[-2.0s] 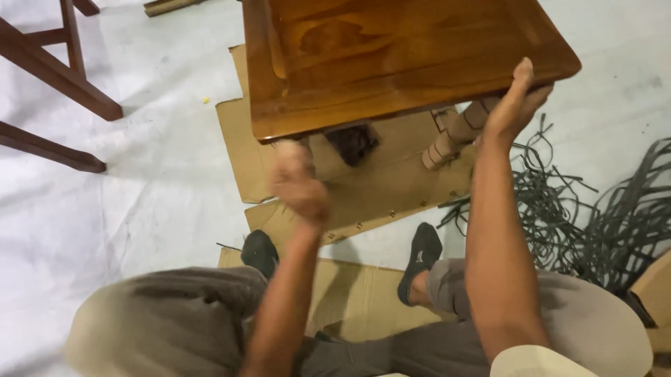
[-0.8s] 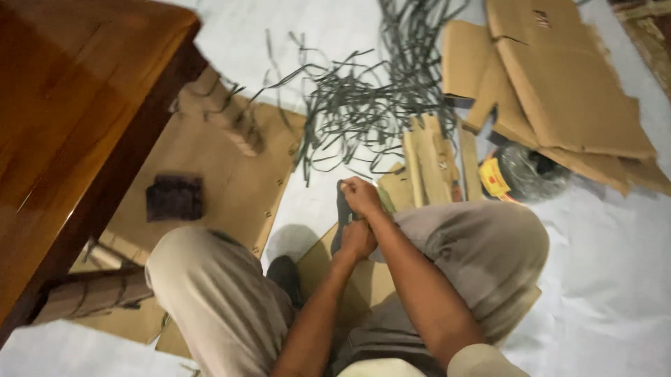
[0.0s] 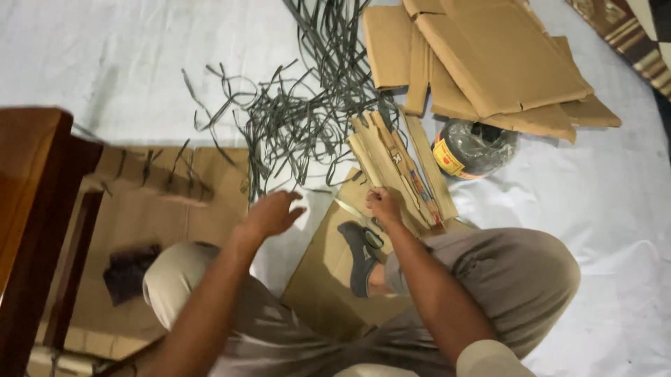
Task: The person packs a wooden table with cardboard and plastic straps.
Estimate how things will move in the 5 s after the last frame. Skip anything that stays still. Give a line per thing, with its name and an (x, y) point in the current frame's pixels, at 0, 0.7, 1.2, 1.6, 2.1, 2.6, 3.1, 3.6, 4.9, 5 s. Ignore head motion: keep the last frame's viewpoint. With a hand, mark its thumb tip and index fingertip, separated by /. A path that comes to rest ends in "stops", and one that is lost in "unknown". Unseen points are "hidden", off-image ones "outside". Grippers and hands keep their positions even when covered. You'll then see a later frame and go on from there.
large creased cardboard sheet: (467, 105) (467, 105) (481, 72) (366, 109) (327, 147) (299, 131) (283, 131) (91, 246) outside outside
left hand: (303, 210)/(300, 199) (314, 209)/(313, 193) (314, 209)/(314, 194) (309, 183)/(304, 161) (266, 191)/(268, 185) (248, 176)/(252, 197) (191, 226)/(200, 229) outside outside outside
right hand: (368, 193)/(369, 191) (454, 94)/(449, 92) (456, 67)/(460, 75) (292, 136)/(295, 136) (288, 181)/(273, 189) (285, 202)/(283, 205) (362, 171)/(367, 166) (259, 188)/(250, 184) (102, 362)/(111, 358) (97, 375)/(100, 369)

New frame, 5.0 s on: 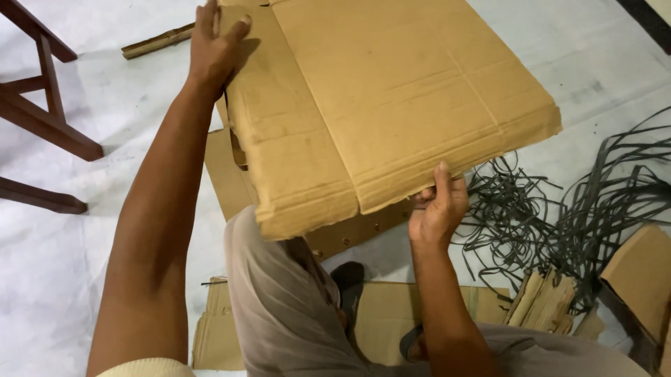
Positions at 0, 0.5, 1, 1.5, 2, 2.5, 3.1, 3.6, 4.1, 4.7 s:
polished wooden table: (239, 155) (239, 155) (420, 148) (416, 139) (396, 153) (243, 159) stops
large creased cardboard sheet: (377, 94) (356, 64) (347, 58) (333, 56) (301, 55) (301, 47) (303, 44) (286, 56) (318, 79) (318, 79)
flat cardboard mat with printed marks: (335, 236) (335, 236) (335, 236) (347, 182) (330, 181) (313, 173) stops
left hand: (245, 21)/outside (240, 42)/(218, 4) (318, 138)/(344, 100) (284, 173)/(320, 90) (242, 116)/(260, 62) (333, 99)/(349, 62) (337, 107)/(351, 66) (450, 159)/(466, 135) (441, 233)/(450, 221) (442, 252)/(450, 243)
right hand: (444, 166)/(441, 166) (392, 139)/(380, 165) (463, 72)/(480, 58) (494, 52)/(494, 69) (457, 76)/(447, 91) (428, 99)/(445, 56) (422, 111)/(442, 63) (438, 128)/(456, 75) (443, 233)/(451, 223) (492, 255)/(492, 257)

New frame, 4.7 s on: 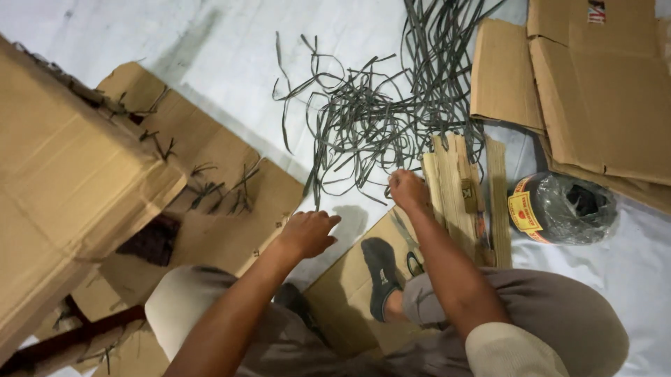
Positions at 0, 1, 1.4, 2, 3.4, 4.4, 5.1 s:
bunch of long black plastic straps: (440, 68) (440, 68) (440, 68) (455, 33) (388, 63) (396, 58) (398, 71)
left hand: (333, 241)/(336, 222) (333, 232)/(340, 209) (335, 232)/(341, 208) (331, 231)/(340, 205) (308, 222)/(306, 192) (307, 216)/(303, 189) (265, 202)/(262, 200)
right hand: (390, 178)/(392, 178) (451, 126)/(456, 127) (434, 136)/(438, 132) (429, 104)/(457, 95) (329, 182)/(329, 190) (336, 163)/(328, 165) (342, 156)/(334, 162)

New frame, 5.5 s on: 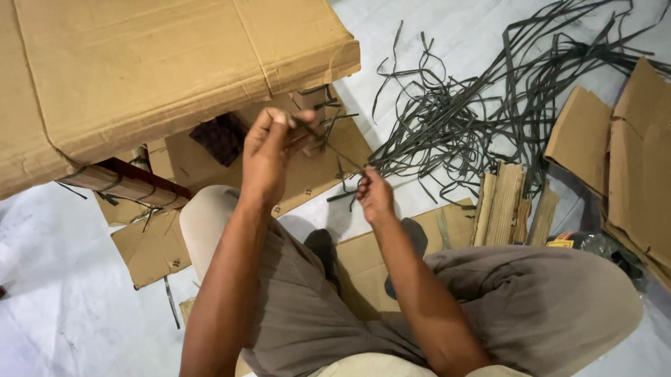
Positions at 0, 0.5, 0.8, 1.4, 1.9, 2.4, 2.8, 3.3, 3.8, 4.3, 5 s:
black plastic strap: (341, 153) (346, 196) (355, 217) (297, 237) stops
black plastic strap: hidden hidden hidden hidden (354, 169) (330, 156) (229, 171) (97, 205) (223, 194) (177, 169) (161, 177)
left hand: (280, 114)/(288, 125) (327, 141)/(324, 154) (336, 171)/(330, 170) (340, 190)/(327, 175) (324, 187)/(338, 172) (326, 165)/(326, 159) (207, 159)/(214, 169) (41, 219)/(51, 219) (46, 237)/(49, 232) (75, 175)/(82, 168) (15, 184)/(35, 170)
right hand: (369, 168)/(364, 174) (367, 201)/(368, 209) (381, 213)/(399, 214) (350, 218)/(349, 200) (341, 177)/(351, 186) (359, 153)/(346, 144) (243, 175)/(246, 170) (140, 201)/(146, 195) (158, 191)/(164, 194) (147, 164)/(154, 163) (144, 160)/(152, 159)

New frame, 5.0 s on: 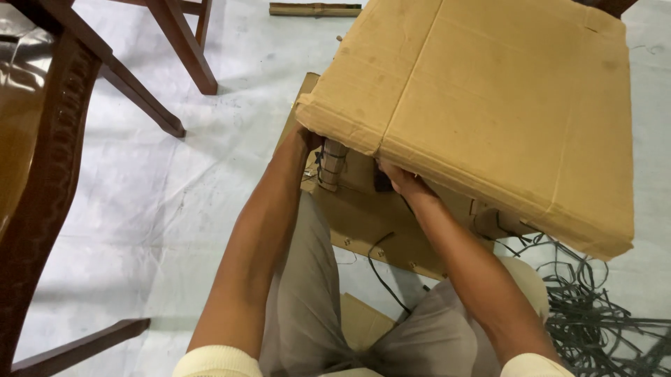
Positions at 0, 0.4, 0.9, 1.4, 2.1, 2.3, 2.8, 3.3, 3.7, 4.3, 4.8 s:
black plastic strap: (380, 164) (375, 163) (290, 74) (440, 194) (488, 241) (472, 225) (476, 234) (485, 220) (480, 206) (486, 226) (484, 202)
left hand: (319, 96)/(331, 97) (316, 84)/(328, 84) (293, 86)/(300, 89) (322, 162)/(329, 168) (482, 237)/(471, 229) (426, 211)/(419, 207) (472, 242)/(465, 234) (453, 215)/(444, 202) (444, 205)/(439, 195) (480, 235)/(473, 226) (471, 212)/(469, 209)
right hand: (375, 141)/(377, 144) (367, 144)/(368, 144) (384, 166)/(386, 156) (454, 211)/(449, 205) (498, 252)/(492, 248) (521, 247)/(515, 249) (494, 242)/(487, 239) (514, 236)/(509, 235) (515, 227)/(508, 223) (500, 233)/(493, 237) (547, 253)/(542, 243)

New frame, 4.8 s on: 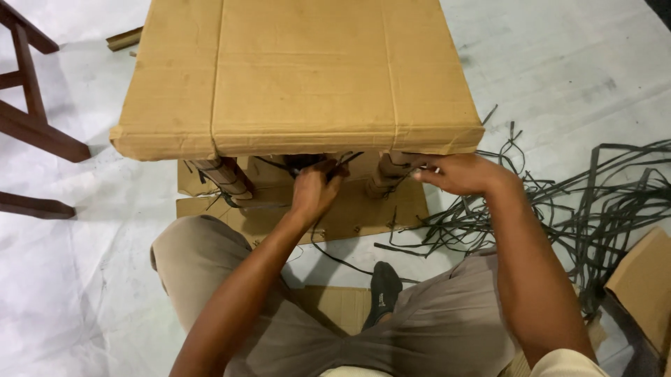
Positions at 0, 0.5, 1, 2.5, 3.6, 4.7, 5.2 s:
black plastic strap: (351, 158) (300, 192) (275, 194) (503, 94) (298, 90) (294, 80) (290, 86)
left hand: (342, 173)/(343, 170) (376, 163)/(371, 158) (363, 170)/(359, 158) (162, 47)/(167, 32) (450, 92)/(450, 81) (472, 85)/(467, 83) (464, 89)/(464, 73)
right hand: (417, 178)/(416, 170) (448, 148)/(450, 133) (446, 125)/(434, 124) (481, 100)/(482, 97) (482, 73)/(481, 79) (475, 91)/(479, 80) (477, 81)/(483, 85)

